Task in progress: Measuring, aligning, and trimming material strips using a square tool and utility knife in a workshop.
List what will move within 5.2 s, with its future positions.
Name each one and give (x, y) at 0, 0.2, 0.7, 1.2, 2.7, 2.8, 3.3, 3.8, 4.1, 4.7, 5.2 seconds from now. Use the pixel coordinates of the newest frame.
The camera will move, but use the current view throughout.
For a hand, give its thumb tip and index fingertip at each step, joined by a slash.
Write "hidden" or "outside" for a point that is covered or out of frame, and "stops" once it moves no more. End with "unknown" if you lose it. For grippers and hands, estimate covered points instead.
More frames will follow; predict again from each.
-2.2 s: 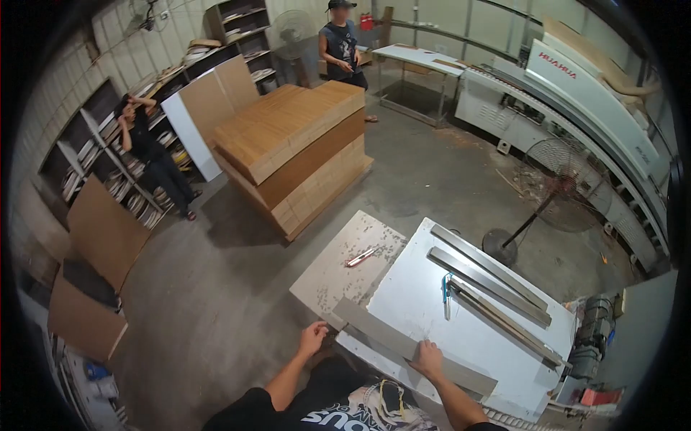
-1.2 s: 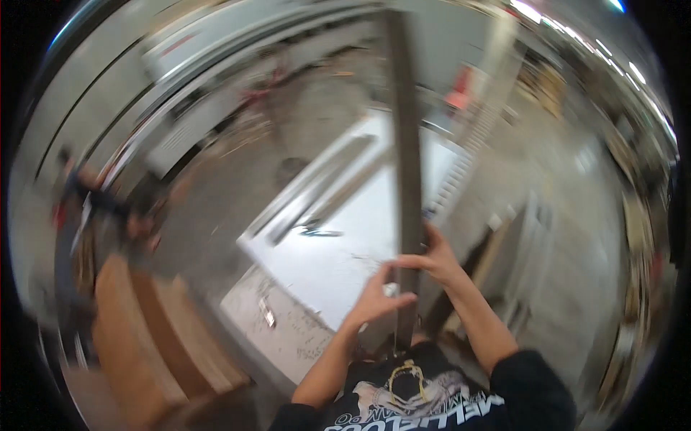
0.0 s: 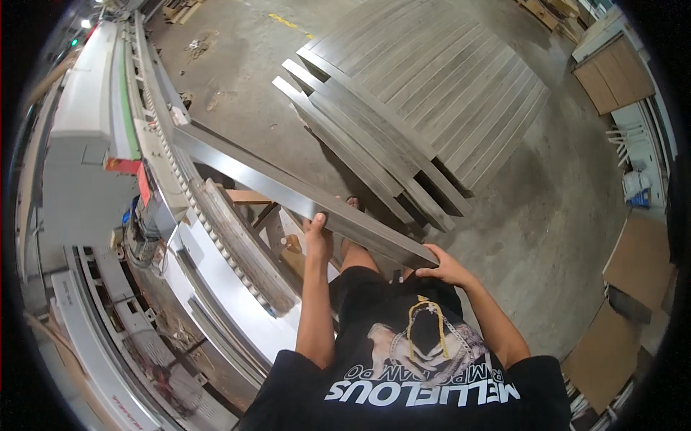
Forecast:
grey laminated plank: (308, 201) (334, 187) (361, 188) (374, 176) (357, 149) (324, 150) (363, 173) stops
left hand: (322, 216)/(325, 197) (340, 198)/(348, 197) (362, 202)/(363, 205) (369, 175)/(377, 184) (338, 142)/(337, 136) (305, 141)/(302, 135) (313, 141)/(308, 132) (360, 193)/(360, 188) (410, 235)/(411, 224) (374, 330)/(368, 325) (442, 404)/(437, 404)
right hand: (417, 277)/(422, 248) (415, 265)/(423, 251) (408, 267)/(416, 265) (419, 245)/(427, 248) (454, 262)/(454, 256) (426, 249)/(423, 255) (432, 260)/(439, 265) (447, 280)/(447, 277) (462, 249)/(459, 243) (464, 226)/(463, 224) (373, 354)/(357, 350)

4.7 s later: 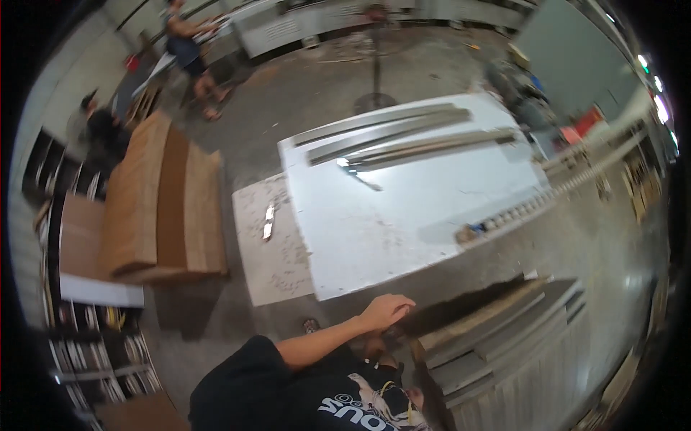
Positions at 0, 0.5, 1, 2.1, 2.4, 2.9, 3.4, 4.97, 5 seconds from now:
left hand: (406, 309)/(412, 303) (237, 323)/(239, 318) (188, 326)/(189, 322) (178, 167)/(181, 164) (181, 126)/(185, 125) (235, 80)/(239, 80) (302, 70)/(306, 74) (404, 148)/(403, 155) (402, 148)/(402, 155)
right hand: (405, 388)/(405, 387) (353, 283)/(367, 269) (344, 268)/(366, 260) (251, 174)/(258, 168) (218, 148)/(224, 146) (258, 145)/(261, 147) (309, 127)/(316, 130) (312, 176)/(317, 186) (311, 176)/(315, 187)

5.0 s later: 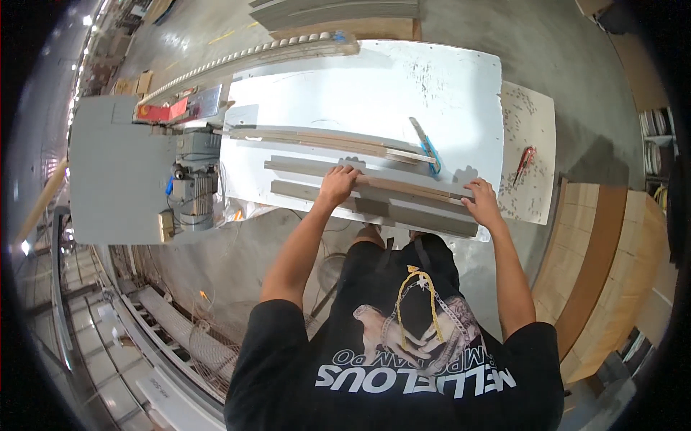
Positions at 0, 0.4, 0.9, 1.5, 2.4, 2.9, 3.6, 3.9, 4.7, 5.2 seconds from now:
thin flexible grey edge-banding strip: hidden hidden hidden hidden (328, 136) (329, 138) (294, 133) (312, 108) (318, 82) (396, 129)
left hand: (352, 181)/(357, 174) (341, 151)/(338, 134) (341, 144)/(342, 137) (340, 145)/(341, 138) (288, 141)/(281, 132) (239, 128)/(237, 137) (323, 117)/(325, 113) (293, 112)/(303, 113) (275, 107)/(281, 89) (353, 152)/(339, 122)
right hand: (465, 201)/(466, 187) (458, 211)/(467, 199) (446, 206)/(457, 192) (413, 160)/(413, 152) (409, 170)/(411, 158) (342, 158)/(343, 127) (349, 158)/(349, 137) (336, 153)/(343, 132) (345, 136)/(346, 134) (431, 150)/(419, 155)

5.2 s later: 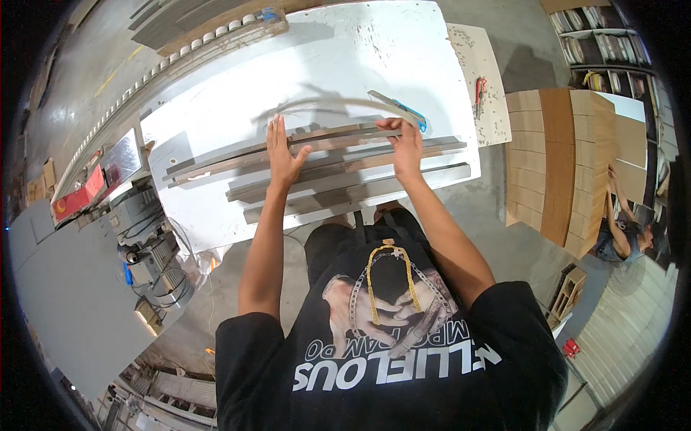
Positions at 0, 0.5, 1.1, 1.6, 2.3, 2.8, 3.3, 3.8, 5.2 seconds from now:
thin flexible grey edge-banding strip: (351, 105) (494, 130) (471, 143) (480, 101) (543, 125) (493, 116) (351, 105) (259, 190) (296, 171)
left hand: (316, 146)/(284, 118) (319, 149)/(300, 126) (316, 150)/(299, 128) (314, 151)/(296, 127) (309, 153)/(290, 130) (501, 183)/(483, 96) (349, 151)/(329, 164) (215, 191)/(219, 194) (332, 193)/(319, 186)
right hand: (407, 118)/(395, 127) (493, 124)/(489, 132) (477, 137)/(474, 147) (625, 153)/(620, 174) (568, 147)/(565, 146) (544, 143)/(511, 121) (376, 135)/(396, 52) (308, 212)/(290, 184) (354, 231)/(284, 178)

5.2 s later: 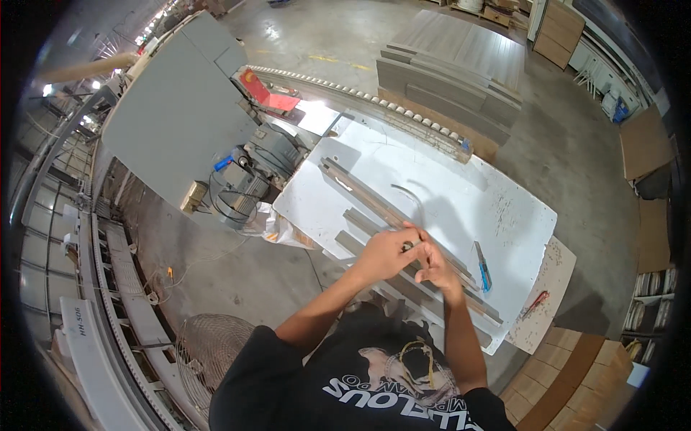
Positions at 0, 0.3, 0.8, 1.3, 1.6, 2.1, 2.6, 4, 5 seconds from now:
thin flexible grey edge-banding strip: (410, 232) (401, 233) (395, 227) (357, 215) (335, 216) (315, 212) (258, 250) hidden hidden
left hand: (422, 255)/(417, 247) (420, 225)/(407, 233) (374, 221)/(366, 229) (359, 230)/(329, 200) (325, 217)/(350, 213) (305, 223)/(311, 218) (255, 241)/(257, 242) (283, 228)/(272, 212) (315, 221)/(314, 219)
right hand: (412, 284)/(406, 225) (388, 285)/(396, 237) (392, 232)/(398, 222) (364, 198)/(371, 202) (334, 177)/(337, 191) (315, 193)/(327, 192) (384, 239)/(387, 244) (411, 297)/(420, 296) (441, 311)/(458, 309)

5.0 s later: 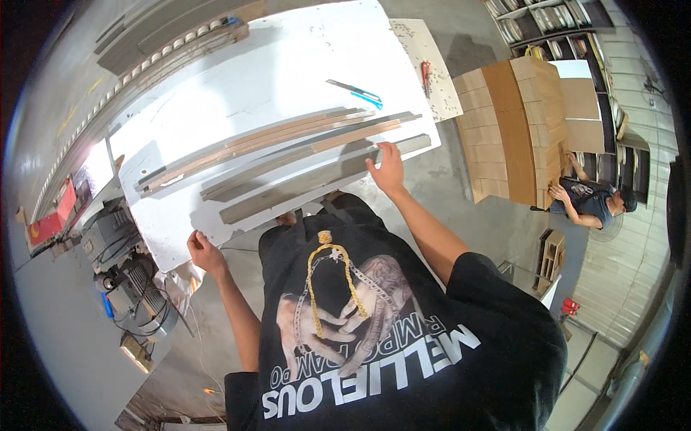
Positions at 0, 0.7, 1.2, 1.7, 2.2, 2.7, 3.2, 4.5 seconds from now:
narrow grey laminated plank: (324, 176) (315, 172) (337, 169) (377, 135) (450, 116) (541, 155) (558, 164) (470, 154)
blue utility knife: (358, 94) (358, 94) (358, 94) (358, 94) (358, 94) (358, 94) (349, 94) (470, 124)
left hand: (198, 233)/(196, 233) (201, 223)/(195, 229) (194, 234)/(192, 235) (218, 213)/(227, 218) (287, 178)/(285, 185) (384, 156)/(375, 158) (359, 96)/(343, 85) (461, 144)/(457, 121)
right hand: (369, 161)/(379, 144) (405, 138)/(412, 135) (435, 130)/(431, 123) (478, 101)/(472, 95) (534, 112)/(526, 98) (605, 166)/(595, 129) (545, 155)/(552, 153) (463, 156)/(469, 154)

